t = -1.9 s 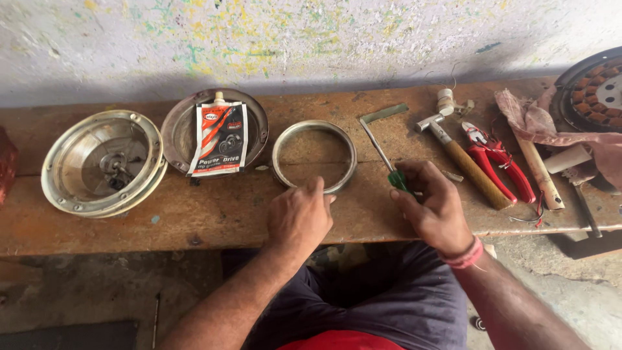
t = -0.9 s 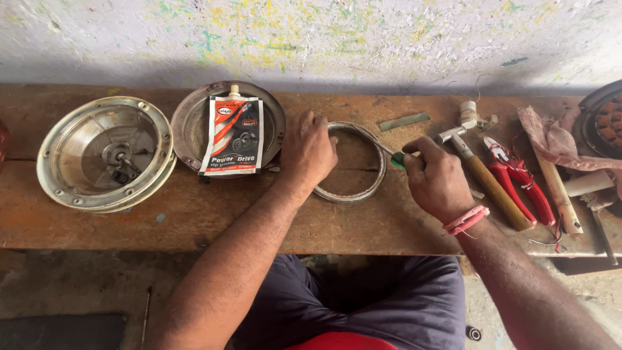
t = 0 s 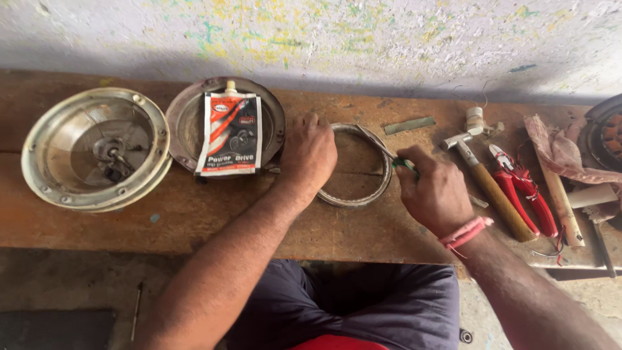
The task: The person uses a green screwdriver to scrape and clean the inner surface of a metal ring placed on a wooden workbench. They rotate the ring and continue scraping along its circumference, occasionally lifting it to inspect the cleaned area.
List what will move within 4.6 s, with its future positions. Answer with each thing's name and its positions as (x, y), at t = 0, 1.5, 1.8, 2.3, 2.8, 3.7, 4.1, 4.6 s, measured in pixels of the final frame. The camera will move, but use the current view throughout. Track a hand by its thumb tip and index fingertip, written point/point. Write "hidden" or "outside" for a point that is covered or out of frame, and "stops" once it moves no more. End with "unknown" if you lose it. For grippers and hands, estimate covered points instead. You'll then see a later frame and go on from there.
green-handled screwdriver: (394, 157) (410, 176) (391, 164) (394, 160) (410, 161) (408, 157) (416, 166) (415, 172)
metal ring: (350, 165) (354, 177) stops
left hand: (321, 138)/(318, 133) (334, 148)/(331, 134) (327, 148)/(332, 136) (327, 147)/(328, 140) stops
right hand: (397, 165)/(399, 153) (419, 188)/(422, 177) (402, 173)/(403, 164) (404, 168)/(404, 161) (410, 163)/(411, 152) (411, 158)/(411, 155) (421, 164)/(427, 165) (421, 174)/(430, 178)

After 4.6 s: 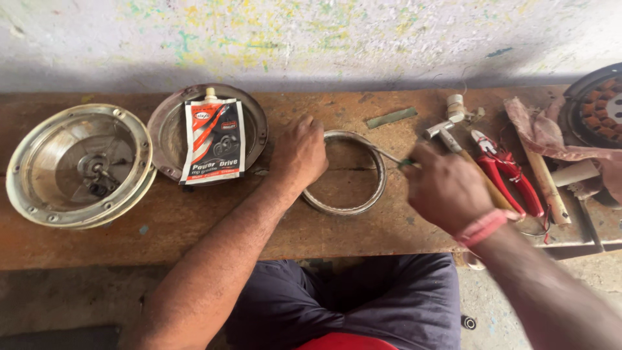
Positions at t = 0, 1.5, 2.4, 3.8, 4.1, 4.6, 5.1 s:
green-handled screwdriver: (401, 163) (378, 149) (377, 152) (390, 156) (363, 154) (373, 152) (392, 153)
right hand: (406, 165)/(417, 168) (385, 154)/(398, 152) (386, 158)/(395, 155) (392, 156)/(388, 148) (376, 152)/(369, 147) (380, 153)/(376, 146) (393, 153)/(389, 145)

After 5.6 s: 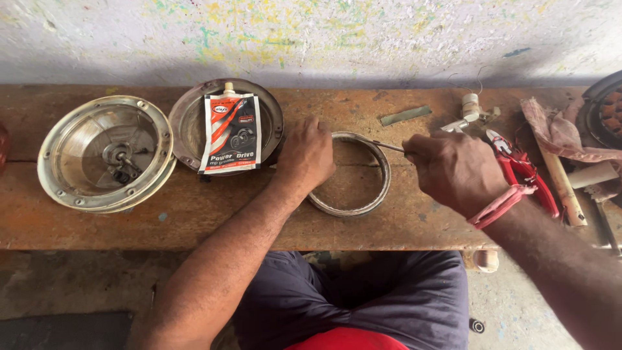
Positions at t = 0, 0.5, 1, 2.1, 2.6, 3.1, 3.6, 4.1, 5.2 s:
green-handled screwdriver: (406, 152) (402, 151) (394, 148) (411, 153) (393, 146) (403, 147) (420, 155) (401, 159) (411, 146)
left hand: (322, 151)/(320, 135) (319, 151)/(320, 134) (320, 149)/(319, 135) (321, 146)/(320, 132) (319, 148)/(318, 131) (320, 148)/(318, 134) (322, 148)/(319, 133) (328, 132)/(328, 136) (321, 153)/(318, 134)
right hand: (408, 146)/(405, 148) (410, 151)/(405, 153) (403, 154)/(402, 150) (422, 155)/(420, 159) (403, 149)/(400, 146) (409, 151)/(408, 148) (414, 154)/(414, 151) (408, 162)/(410, 164) (411, 144)/(412, 145)

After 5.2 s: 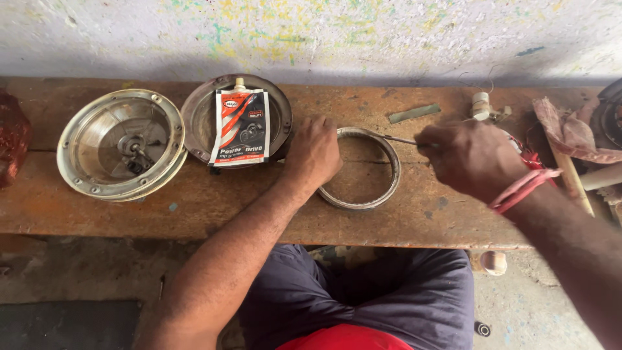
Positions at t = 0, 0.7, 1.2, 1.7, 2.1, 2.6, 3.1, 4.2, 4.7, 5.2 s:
green-handled screwdriver: (419, 144) (401, 142) (418, 148) (416, 155) (431, 154) (415, 144) (411, 143) (439, 150) (437, 154) (424, 155)
left hand: (329, 150)/(327, 131) (329, 150)/(328, 131) (328, 138)/(335, 125) (338, 144)/(341, 127) stops
right hand: (419, 142)/(420, 143) (406, 141)/(404, 137) (421, 146)/(421, 146) (415, 153)/(421, 156) (432, 152)/(431, 155) (419, 134)/(417, 143) (420, 141)/(420, 141) (438, 143)/(437, 151) (432, 154)/(434, 157) (434, 156)/(437, 166)

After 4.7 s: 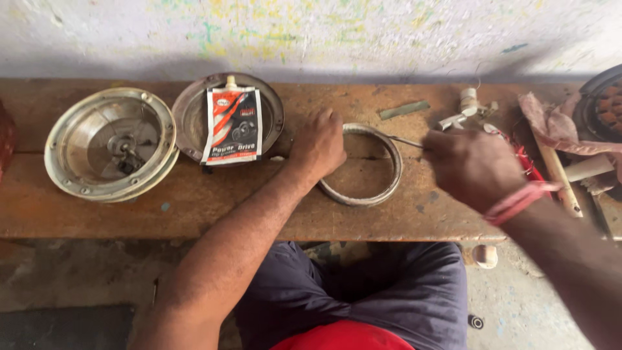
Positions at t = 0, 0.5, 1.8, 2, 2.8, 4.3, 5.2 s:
green-handled screwdriver: (428, 149) (415, 150) (415, 160) (383, 144) (397, 147) (414, 146) (411, 150)
metal ring: (358, 164) (358, 165) (350, 170) (349, 170) (355, 171) (353, 174) (349, 174)
left hand: (334, 142)/(334, 124) (333, 143)/(335, 127) (322, 141)/(323, 127) (323, 145)/(323, 128) (329, 144)/(334, 131) (324, 153)/(321, 134) (323, 150)/(320, 135)
right hand: (423, 149)/(425, 152) (425, 152)/(428, 161) (416, 160)/(417, 161) (390, 145)/(387, 143) (400, 143)/(399, 149) (408, 143)/(410, 146) (410, 145)/(409, 150)

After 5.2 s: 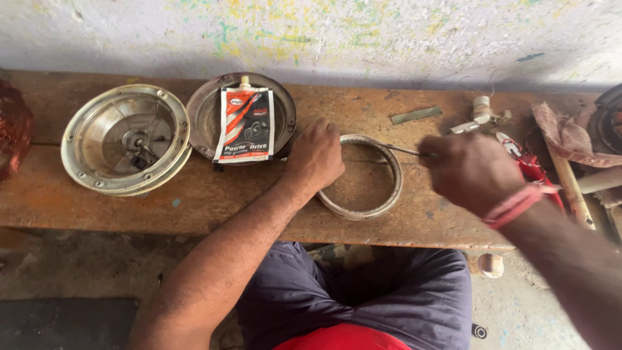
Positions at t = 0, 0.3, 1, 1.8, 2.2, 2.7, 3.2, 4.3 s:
green-handled screwdriver: (422, 156) (424, 152) (430, 171) (412, 156) (412, 165) (405, 160) (418, 163) (415, 156)
left hand: (332, 153)/(330, 138) (331, 152)/(330, 136) (363, 145)/(355, 133) (350, 149)/(344, 140) (347, 151)/(345, 137) (346, 152)/(341, 142) (347, 148)/(351, 140) (333, 151)/(337, 137)
right hand: (422, 151)/(420, 156) (424, 148)/(422, 154) (439, 176)/(440, 175) (418, 160)/(415, 152) (416, 165)/(417, 166) (412, 160)/(414, 160) (421, 163)/(424, 165) (420, 158)/(422, 160)

